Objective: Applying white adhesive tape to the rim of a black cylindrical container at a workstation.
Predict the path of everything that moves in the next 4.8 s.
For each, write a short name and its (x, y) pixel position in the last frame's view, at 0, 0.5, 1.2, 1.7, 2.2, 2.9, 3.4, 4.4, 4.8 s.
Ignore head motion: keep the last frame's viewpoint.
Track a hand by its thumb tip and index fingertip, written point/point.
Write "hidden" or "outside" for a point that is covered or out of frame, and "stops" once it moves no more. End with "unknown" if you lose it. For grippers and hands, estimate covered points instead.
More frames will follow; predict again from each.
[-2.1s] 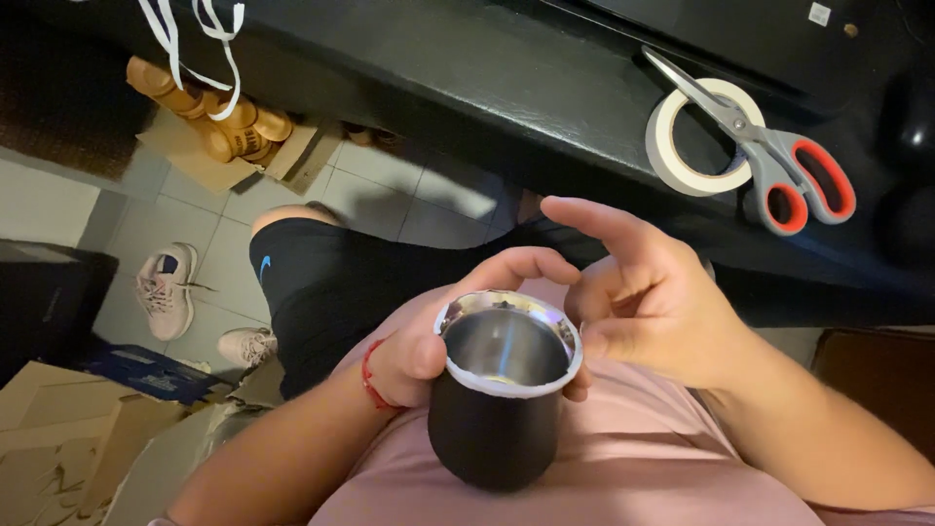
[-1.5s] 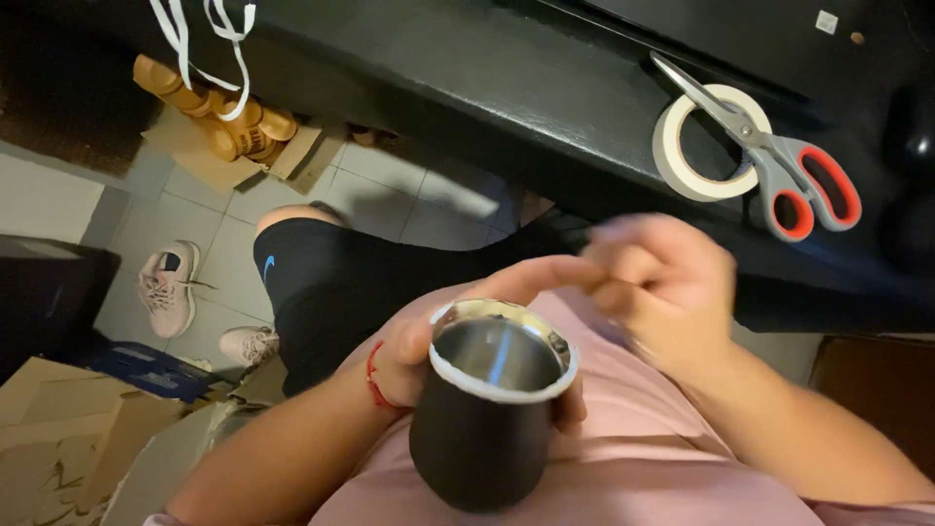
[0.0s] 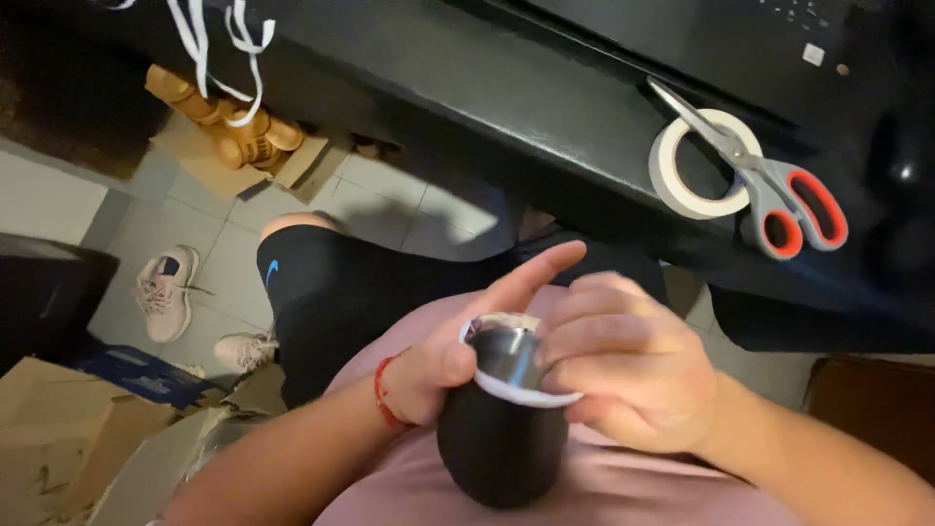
black metal cup with taped rim: (504, 411) (517, 387) (525, 433) (529, 410) (533, 410) (590, 277) (581, 313) (575, 295) (562, 295)
left hand: (470, 361)/(581, 252) (500, 345)/(550, 227) (554, 408)/(570, 393) (532, 387)/(538, 383) (532, 375)/(519, 387) (560, 392)/(541, 285) (520, 430)/(499, 328) (539, 286)/(549, 219) (519, 302)/(517, 204)
right hand: (587, 411)/(555, 387) (571, 371)/(568, 355) (556, 382)/(566, 385) (571, 381)/(579, 387) (555, 387)/(581, 382) (635, 340)/(595, 221) (581, 393)/(625, 258) (532, 322)/(586, 328) (528, 342)/(602, 315)

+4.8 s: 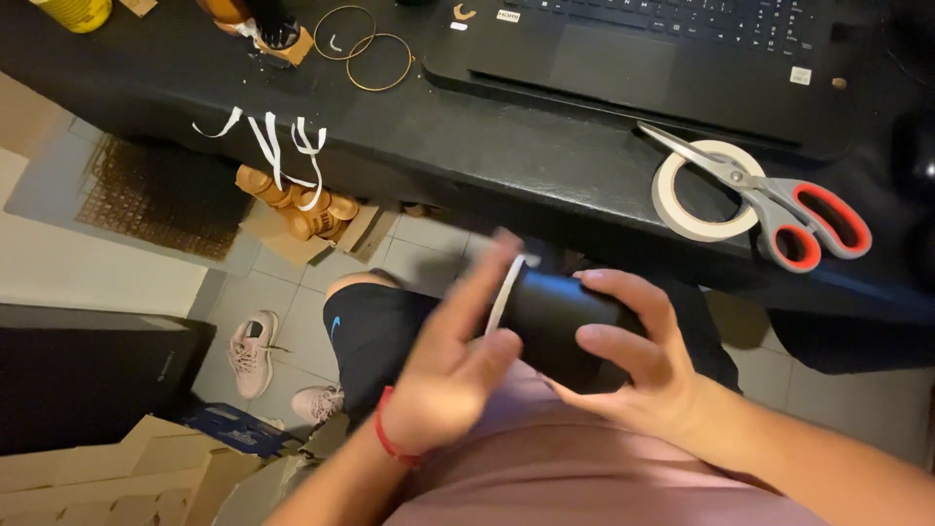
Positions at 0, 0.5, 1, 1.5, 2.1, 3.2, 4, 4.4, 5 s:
black metal cup with taped rim: (562, 324) (555, 320) (625, 295) (633, 297) (719, 125) (542, 134) (540, 135) (564, 108) (540, 346)
thin gold ring: (378, 61) (378, 61) (378, 61) (383, 63) (547, 145) (532, 157) (534, 153) (542, 138) (535, 287)
left hand: (514, 332)/(510, 250) (524, 315)/(542, 267) (443, 123)/(437, 96) (381, 96)/(384, 81) (505, 160)/(519, 174) (530, 191)/(508, 145) (531, 187)/(508, 143) (505, 196)/(482, 138) (482, 313)/(510, 305)
right hand: (543, 370)/(591, 339) (539, 360)/(578, 330) (606, 361)/(688, 254) (618, 353)/(679, 257) (691, 187)/(775, 39) (549, 169)/(521, 91) (549, 162)/(526, 92) (568, 131)/(558, 51) (619, 321)/(566, 264)

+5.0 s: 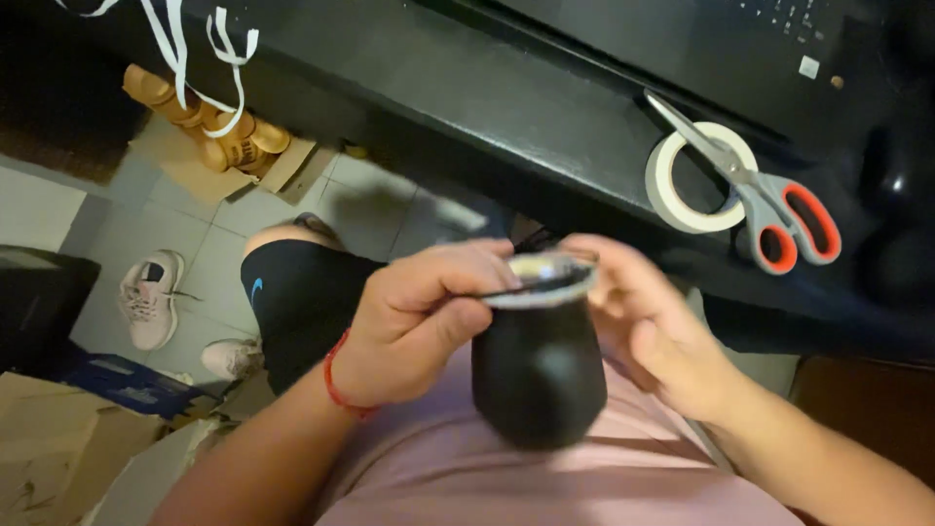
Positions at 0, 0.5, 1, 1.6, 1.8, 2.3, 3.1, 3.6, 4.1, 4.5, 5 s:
black metal cup with taped rim: (538, 351) (563, 460) (572, 461) (558, 456) (558, 456) (557, 459) (559, 451) (555, 440) (574, 445) (480, 385) (388, 290)
thin gold ring: (536, 279) (561, 389) (571, 421) (570, 439) (569, 441) (569, 440) (570, 425) (567, 414) (562, 356) (424, 49) outside
left hand: (478, 312)/(505, 298) (513, 424)/(543, 391) (516, 464)/(557, 396) (504, 383)/(530, 372) (500, 385)/(531, 378) (501, 409)/(523, 378) (494, 406)/(518, 405) outside/(549, 307) outside/(596, 379) (478, 469)/(514, 325) (422, 358)/(404, 235)
right hand: (639, 333)/(562, 248) (621, 417)/(590, 396) (630, 471)/(615, 457) (623, 488)/(617, 494) (631, 502)/(618, 501) (627, 508)/(612, 486) (620, 500)/(613, 464) (619, 489)/(594, 445) (642, 339)/(593, 332) (439, 73)/(421, 73) (348, 22)/outside

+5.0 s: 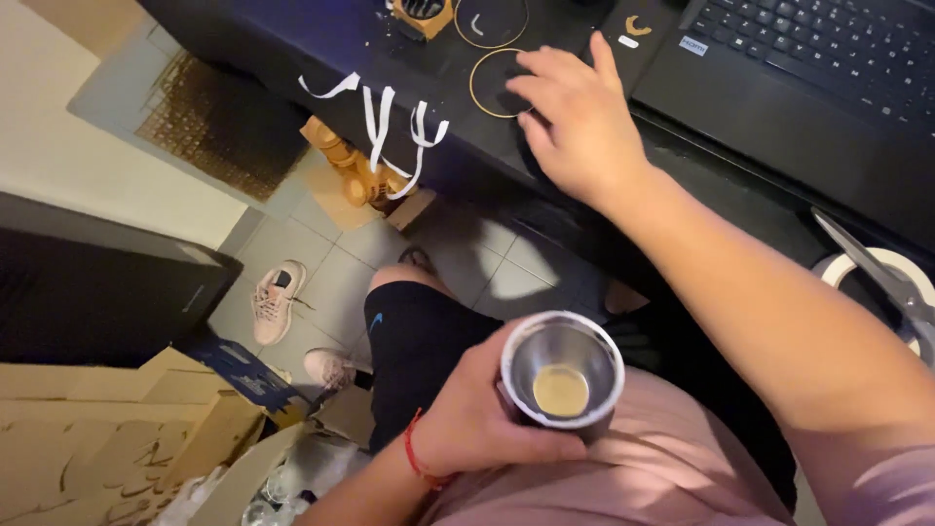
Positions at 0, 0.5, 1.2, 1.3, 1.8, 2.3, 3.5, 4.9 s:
black metal cup with taped rim: (560, 380) (652, 324) (804, 466) (812, 473) (786, 263) (753, 200) (746, 205) (705, 469)
white tape strip: (419, 155) (419, 155) (419, 155) (419, 155) (419, 155) (423, 159) (719, 342) (759, 466)
left hand: (579, 449)/(564, 321) (653, 410)/(650, 261) outside/(795, 377) outside/(821, 397) (591, 326)/(587, 276) (371, 178)/(379, 216) (706, 429)/(712, 435) (708, 469)/(722, 327)
right hand: (528, 119)/(511, 90) (723, 390)/(646, 281) (685, 448)/(722, 374) (667, 410)/(713, 347) (697, 295)/(768, 223) (683, 238)/(761, 168) (752, 356)/(738, 341) (777, 489)/(787, 513)

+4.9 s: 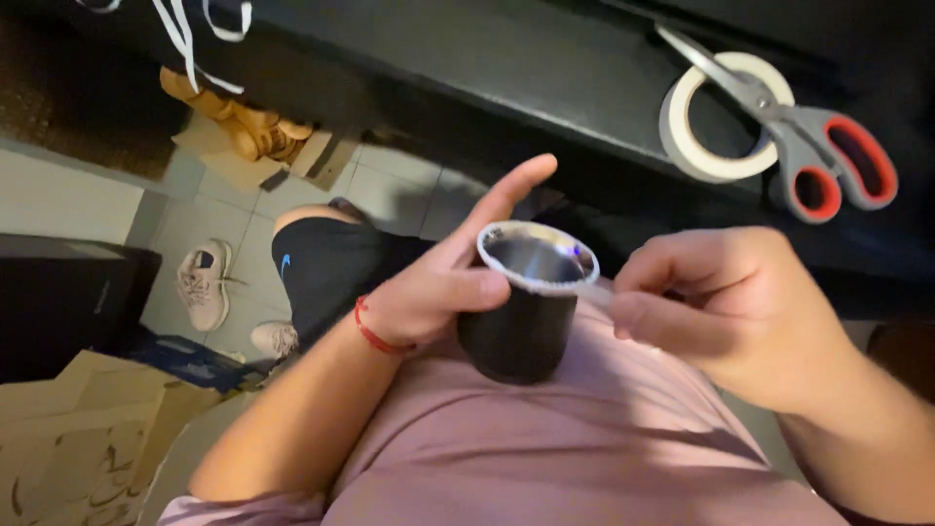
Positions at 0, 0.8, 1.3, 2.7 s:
black metal cup with taped rim: (526, 301) (528, 296) (530, 301) (523, 332)
white tape strip: (602, 295) (574, 296) (567, 303) (580, 327)
left hand: (505, 292)/(549, 163) (550, 309)/(565, 211) (555, 315)/(562, 213) (490, 309)/(570, 208)
right hand: (610, 308)/(622, 329) (586, 302)/(602, 328) (583, 309)/(635, 337) (601, 316)/(634, 323)

